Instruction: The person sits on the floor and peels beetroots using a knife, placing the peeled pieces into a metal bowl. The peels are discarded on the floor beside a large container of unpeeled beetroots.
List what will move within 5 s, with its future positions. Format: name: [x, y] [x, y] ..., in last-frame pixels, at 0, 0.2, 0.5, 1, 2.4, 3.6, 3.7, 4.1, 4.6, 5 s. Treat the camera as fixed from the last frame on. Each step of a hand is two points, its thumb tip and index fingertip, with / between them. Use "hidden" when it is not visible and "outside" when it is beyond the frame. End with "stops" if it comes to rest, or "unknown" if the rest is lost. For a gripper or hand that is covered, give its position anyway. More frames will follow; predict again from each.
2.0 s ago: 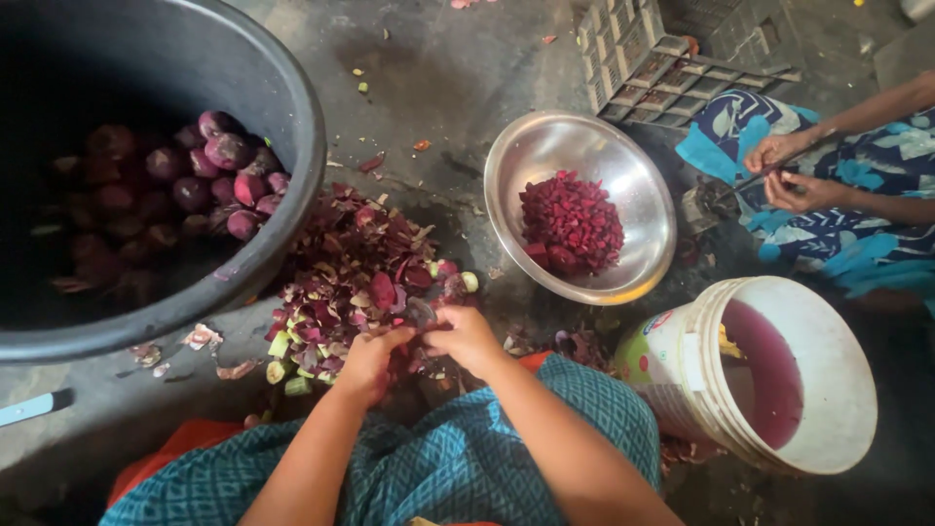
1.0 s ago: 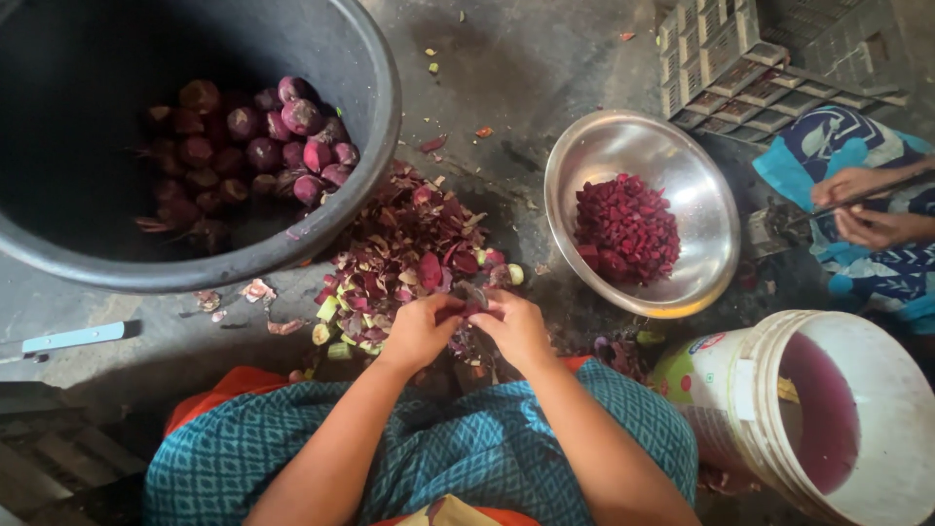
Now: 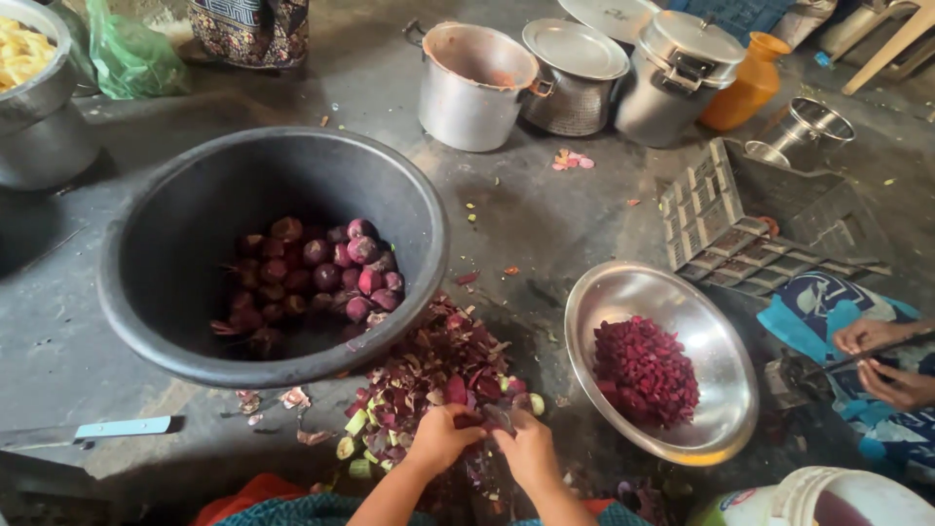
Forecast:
left hand: [480, 434]/[473, 419] [476, 428]/[473, 415] [485, 425]/[482, 418] [481, 424]/[477, 422] [490, 449]/[490, 408] [493, 438]/[482, 417] [494, 435]/[482, 417] [483, 426]/[476, 414] [476, 422]/[476, 427] [491, 448]/[483, 432]
right hand: [495, 431]/[494, 412] [492, 430]/[493, 415] [494, 437]/[488, 412] [488, 428]/[495, 412] [593, 399]/[605, 381] [506, 434]/[498, 419] [504, 430]/[497, 418] [494, 419]/[489, 418] [490, 423]/[490, 430] [505, 440]/[499, 436]

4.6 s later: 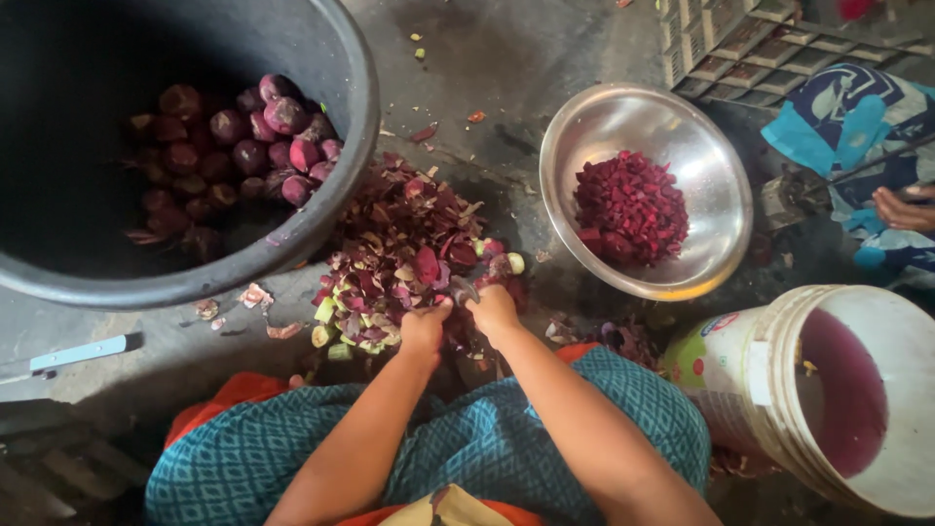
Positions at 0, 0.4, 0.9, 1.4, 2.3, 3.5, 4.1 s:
peeled beetroot piece: [441, 302] [459, 311] [462, 302] [464, 304] [419, 276] [446, 303] [459, 301]
left hand: [449, 298]/[451, 303] [466, 324]/[457, 309] [457, 310]/[450, 295] [456, 311]/[454, 297] [410, 267]/[409, 265] [447, 309]/[449, 291] [455, 309]/[452, 289]
right hand: [464, 298]/[465, 304] [479, 315]/[473, 311] [475, 314]/[471, 291] [478, 314]/[473, 295] [489, 271]/[480, 257] [461, 313]/[463, 289] [468, 314]/[465, 294]

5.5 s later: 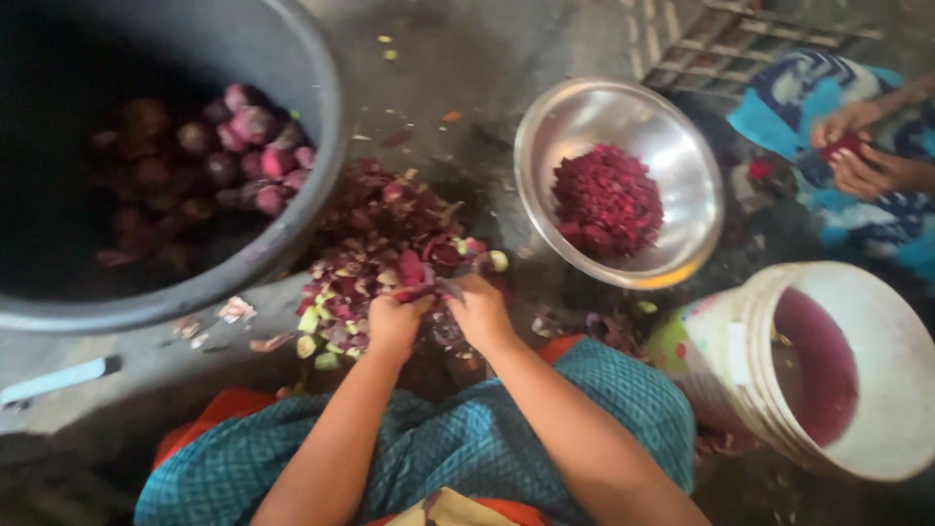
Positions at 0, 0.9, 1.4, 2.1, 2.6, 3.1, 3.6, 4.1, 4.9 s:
peeled beetroot piece: [415, 294] [417, 294] [415, 293] [448, 318] [452, 304] [433, 298] stops
left hand: [433, 298]/[433, 286] [436, 300]/[437, 288] [437, 298]/[437, 293] [460, 338]/[459, 312] [443, 313]/[447, 295] [439, 302]/[441, 295] [438, 301]/[436, 291] [439, 304]/[440, 293] [432, 310]/[425, 302]
right hand: [447, 299]/[442, 284] [445, 306]/[445, 281] [446, 301]/[443, 284] [565, 251]/[570, 241] [467, 316]/[463, 292] [455, 306]/[456, 291] [452, 301]/[457, 285] [450, 305]/[447, 287] [455, 307]/[454, 297]

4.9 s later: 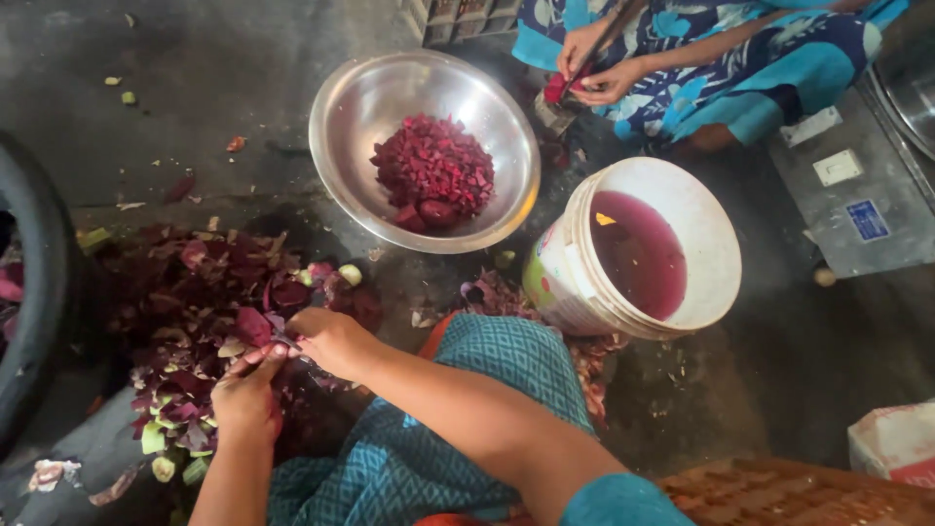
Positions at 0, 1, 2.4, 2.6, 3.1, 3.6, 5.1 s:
peeled beetroot chunk: [409, 218] [412, 210] [307, 338] [308, 335] [292, 335] [283, 340] [290, 335]
left hand: [279, 353]/[269, 348] [253, 369]/[249, 355] [285, 372]/[268, 346] [286, 372]/[267, 345] [279, 364]/[266, 343] [276, 344]/[269, 342] [284, 355]/[259, 340]
right hand: [295, 342]/[290, 333] [387, 216]/[398, 208] [312, 356]/[299, 330] [310, 348]/[294, 329] [302, 338]/[288, 324] [294, 327]/[295, 327] [304, 336]/[293, 326]

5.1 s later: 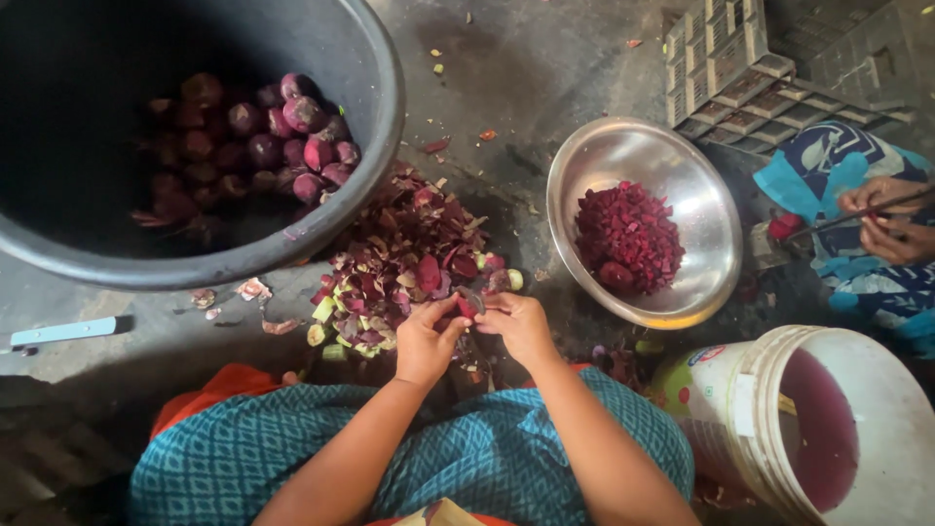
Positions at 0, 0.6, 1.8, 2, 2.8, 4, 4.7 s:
peeled beetroot chunk: [465, 307] [445, 311] [458, 317] [462, 315] [455, 309] [425, 291] [462, 319]
left hand: [467, 321]/[455, 297] [448, 303]/[446, 307] [457, 323]/[455, 309] [456, 322]/[453, 306] [456, 313]/[451, 301] [409, 289]/[413, 278] [457, 327]/[451, 305]
right hand: [481, 315]/[476, 301] [469, 300]/[467, 301] [470, 332]/[465, 305] [470, 328]/[467, 302] [472, 312]/[461, 292] [495, 303]/[492, 282] [469, 330]/[466, 306]

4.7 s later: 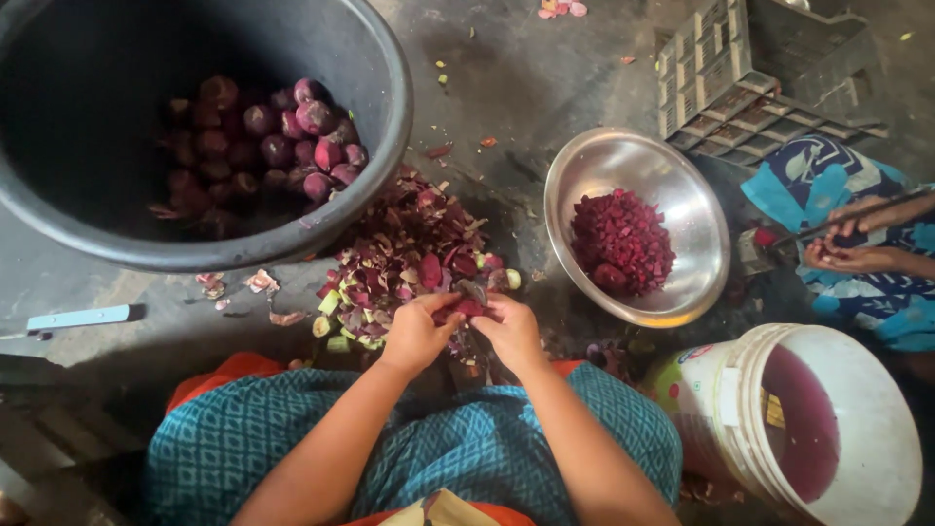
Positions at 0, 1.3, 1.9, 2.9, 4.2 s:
peeled beetroot chunk: [466, 308] [454, 302] [464, 303] [467, 305] [460, 335]
left hand: [461, 316]/[455, 294] [460, 306]/[452, 295] [457, 311]/[459, 298] [455, 313]/[456, 300] [468, 327]/[477, 313]
right hand: [473, 319]/[470, 297] [470, 306]/[470, 285] [469, 319]/[467, 297] [464, 322]/[463, 295] [526, 316]/[522, 307]

